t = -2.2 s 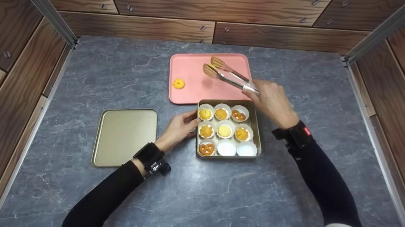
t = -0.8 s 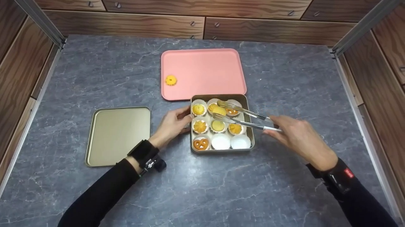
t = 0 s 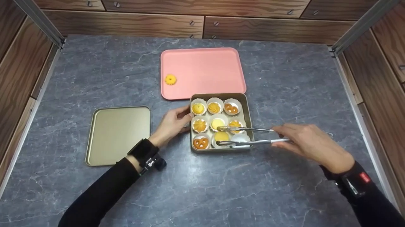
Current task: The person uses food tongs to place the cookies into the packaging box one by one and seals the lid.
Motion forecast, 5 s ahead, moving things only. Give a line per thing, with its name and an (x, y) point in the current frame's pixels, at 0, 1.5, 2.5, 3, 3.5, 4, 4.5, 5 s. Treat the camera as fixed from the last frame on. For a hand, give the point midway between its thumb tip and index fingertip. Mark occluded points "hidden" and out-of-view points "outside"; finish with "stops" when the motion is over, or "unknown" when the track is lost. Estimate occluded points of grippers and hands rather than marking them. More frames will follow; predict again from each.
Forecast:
metal food tongs: (261, 136) (245, 97) (204, 79) (200, 79) (200, 79) (202, 78) (212, 79) (228, 87)
flower-shaped yellow cookie with dark center: (170, 79) (170, 79) (170, 79) (170, 79) (171, 79) (173, 76) (182, 74) (195, 79)
right hand: (276, 141) (259, 106) (218, 89) (212, 88) (212, 88) (215, 89) (227, 91) (242, 98)

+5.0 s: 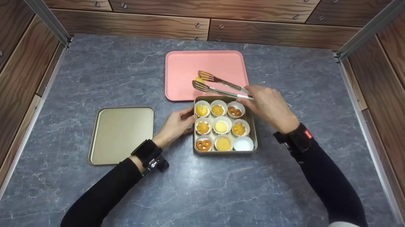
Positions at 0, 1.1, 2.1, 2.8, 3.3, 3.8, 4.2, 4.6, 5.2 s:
metal food tongs: (232, 90) (263, 114) (280, 138) (286, 140) (283, 137) (282, 117) (285, 97) (287, 91) (283, 93)
flower-shaped yellow cookie with dark center: (199, 81) (227, 100) (239, 132) (242, 141) (241, 145) stops
right hand: (246, 101) (279, 124) (295, 145) (298, 144) (295, 142) (294, 125) (296, 108) (292, 101) (288, 100)

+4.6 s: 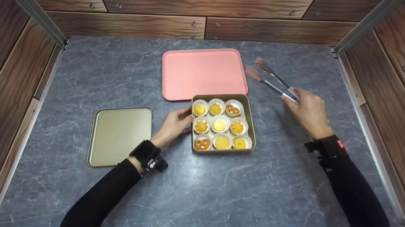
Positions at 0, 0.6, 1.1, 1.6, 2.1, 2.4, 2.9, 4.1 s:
metal food tongs: (283, 88) (280, 90) (278, 92) (276, 94) (279, 96) stops
square gold tin lid: (120, 136) (120, 136) (120, 136) (120, 136) (120, 136) (120, 136) (120, 136) (127, 130)
left hand: (199, 114) (199, 115) (199, 115) (199, 114) (198, 113) (185, 112) (137, 105) (106, 118)
right hand: (291, 97) (287, 97) (285, 102) (284, 104) (282, 102) (287, 97) (289, 93) (274, 100)

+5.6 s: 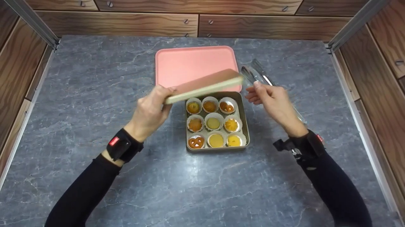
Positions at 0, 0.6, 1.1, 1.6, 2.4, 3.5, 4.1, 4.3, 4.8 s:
square gold tin lid: (204, 86) (217, 97) (220, 94) (221, 104) (217, 117) (214, 112) stops
left hand: (179, 97) (194, 112) (190, 107) (194, 105) (195, 116) (192, 112) (194, 116) (194, 116) (204, 103)
right hand: (255, 91) (249, 97) (252, 97) (251, 107) (247, 116) (244, 112) (245, 114) (245, 114) (236, 99)

